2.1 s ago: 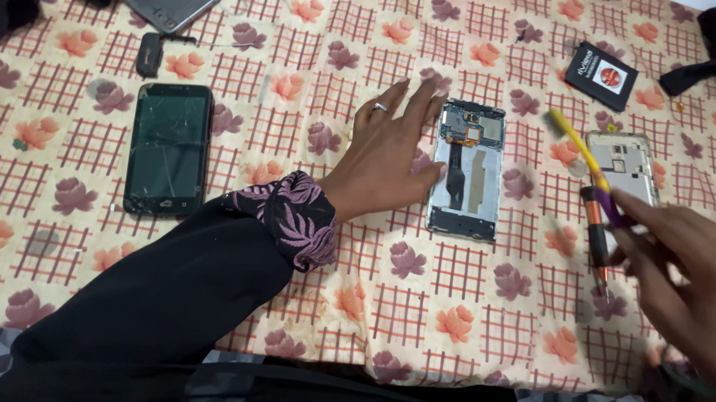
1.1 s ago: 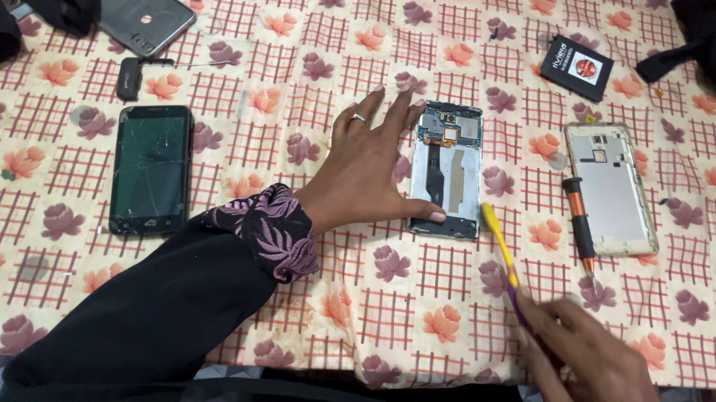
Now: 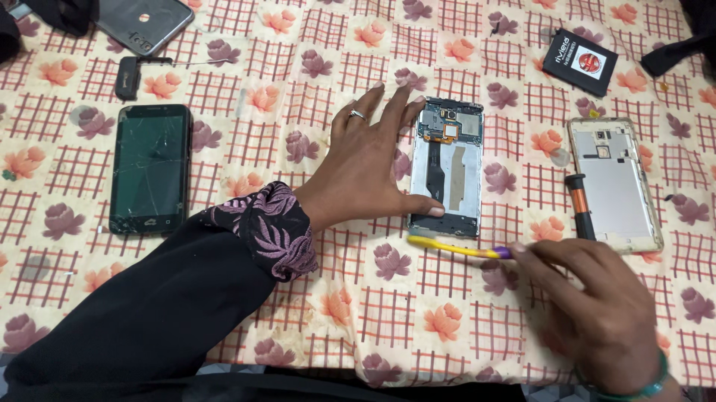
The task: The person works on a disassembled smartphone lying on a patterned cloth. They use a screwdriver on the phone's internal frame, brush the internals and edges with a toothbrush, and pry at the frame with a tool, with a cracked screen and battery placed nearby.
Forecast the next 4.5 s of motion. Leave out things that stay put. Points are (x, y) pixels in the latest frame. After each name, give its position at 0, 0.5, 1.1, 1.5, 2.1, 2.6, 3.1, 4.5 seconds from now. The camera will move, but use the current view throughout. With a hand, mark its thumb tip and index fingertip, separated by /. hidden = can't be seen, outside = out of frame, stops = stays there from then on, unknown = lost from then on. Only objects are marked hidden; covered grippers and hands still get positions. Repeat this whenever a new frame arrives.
yellow and purple toothbrush: (500, 254) (507, 254) (553, 248) (534, 242) (604, 234) (519, 229) (500, 233) (510, 223)
left hand: (433, 217)/(410, 102) (433, 216)/(412, 100) (430, 210)/(411, 99) (430, 211)/(411, 99) (430, 208)/(409, 99) (427, 189)/(408, 94) (428, 186)/(414, 92) (424, 167)/(416, 93)
right hand: (542, 298)/(523, 251) (561, 302)/(534, 253) (602, 293)/(572, 246) (588, 287)/(552, 241) (647, 274)/(615, 225) (572, 271)/(532, 225) (561, 281)/(520, 233) (583, 284)/(534, 220)

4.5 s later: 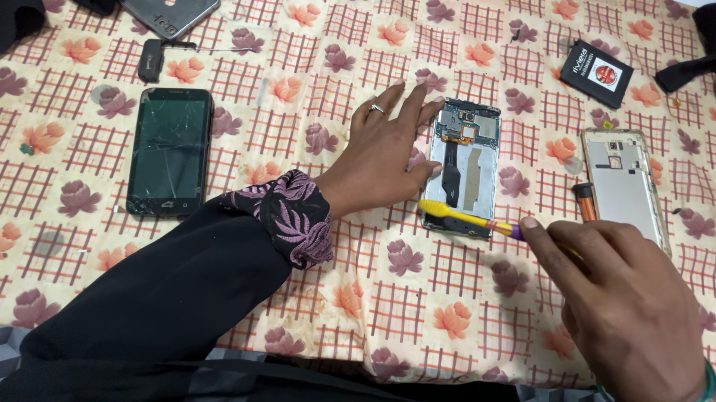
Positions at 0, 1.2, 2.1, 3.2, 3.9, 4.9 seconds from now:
yellow and purple toothbrush: (516, 231) (522, 180) (509, 186) (596, 274) (529, 266) (588, 146)
left hand: (433, 171)/(429, 98) (426, 105)/(418, 80) (423, 101)/(424, 75) (444, 196)/(432, 108) (443, 195)/(428, 102) (440, 203)/(424, 110)
right hand: (585, 295)/(540, 229) (571, 221)/(538, 178) (542, 218)/(516, 185) (627, 297)/(598, 263) (582, 310)/(548, 266) (610, 175)/(595, 146)

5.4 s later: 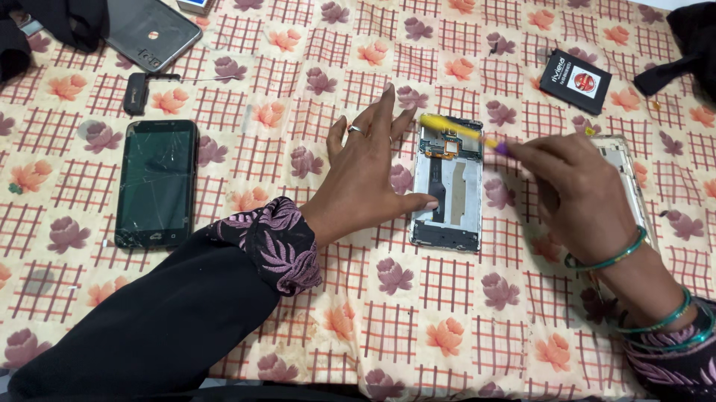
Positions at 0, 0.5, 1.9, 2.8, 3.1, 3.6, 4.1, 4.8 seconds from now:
yellow and purple toothbrush: (502, 147) (551, 134) (515, 164) stops
black and orange screwdriver: (580, 243) (580, 243) (529, 130) (549, 97) (543, 102) (541, 104) (540, 97) (527, 85)
left hand: (434, 206)/(386, 89) (430, 206)/(388, 96) (419, 207)/(416, 137) (420, 220)/(410, 142) stops
right hand: (540, 171)/(514, 147) (556, 163)/(543, 133) (528, 93)/(510, 106) (555, 99)/(572, 84) (545, 109)/(564, 96) (541, 110)/(561, 99) (529, 102)/(578, 69) (518, 103)/(544, 46)

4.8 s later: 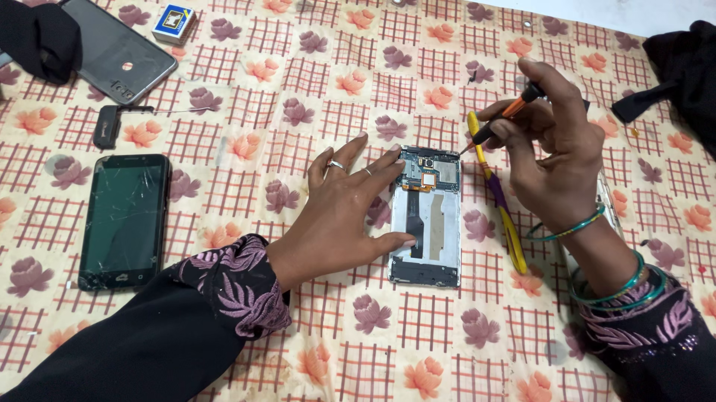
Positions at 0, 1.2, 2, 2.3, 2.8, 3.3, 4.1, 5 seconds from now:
black and orange screwdriver: (500, 119) (498, 126) (512, 151) (499, 169) (493, 183) (465, 213) (461, 209) (473, 158)
left hand: (408, 243)/(397, 165) (407, 247)/(395, 167) (410, 247)/(399, 168) (410, 244)/(402, 173) (411, 246)/(401, 175) (415, 230)/(390, 146) (390, 202)/(383, 140) (396, 203)/(414, 170)
right hand: (501, 126)/(523, 72) (486, 128)/(509, 67) (486, 167)/(488, 136) (464, 191)/(462, 143) (471, 193)/(459, 150) (444, 206)/(426, 160) (446, 203)/(423, 161) (472, 169)/(462, 154)

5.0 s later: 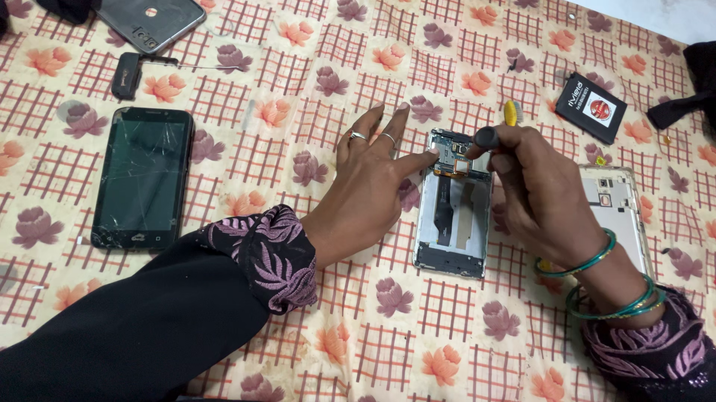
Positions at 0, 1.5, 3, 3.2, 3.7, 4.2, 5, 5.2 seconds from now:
black and orange screwdriver: (500, 151) (533, 92) (464, 104) (453, 105) (459, 100) (456, 103) (452, 103) (467, 93)
right hand: (497, 162)/(489, 145) (542, 89)/(565, 58) (471, 104)/(474, 63) (439, 102)/(450, 57) (452, 104)/(469, 49) (450, 105)/(464, 52) (448, 111)/(460, 61) (461, 96)/(496, 36)

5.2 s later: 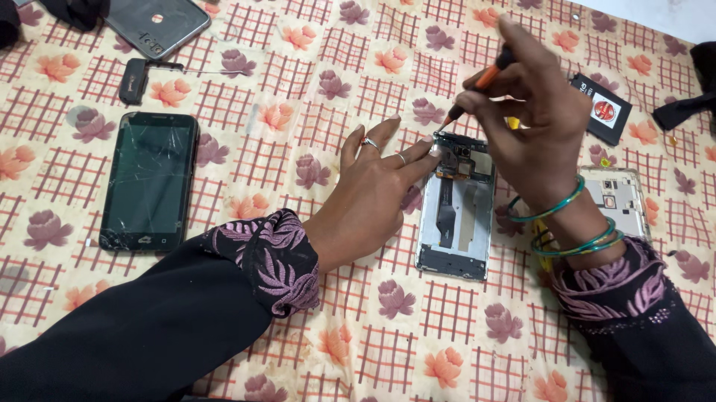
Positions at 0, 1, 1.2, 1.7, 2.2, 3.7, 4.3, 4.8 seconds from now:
black and orange screwdriver: (473, 92) (510, 94) (510, 94) (506, 99) (506, 101) (585, 71) (542, 129) (540, 127)
left hand: (414, 194)/(435, 158) (412, 195)/(435, 158) (409, 195)/(434, 157) (409, 194)/(434, 158) (410, 196)/(433, 158) (393, 192)/(430, 155) (403, 191)/(431, 156) (398, 194)/(429, 157)
right hand: (467, 94)/(503, 34) (507, 101)/(529, 44) (506, 102)/(529, 44) (501, 101)/(522, 44) (499, 98)/(520, 41) (583, 101)/(546, 85) (485, 189)/(489, 142) (486, 186)/(495, 139)

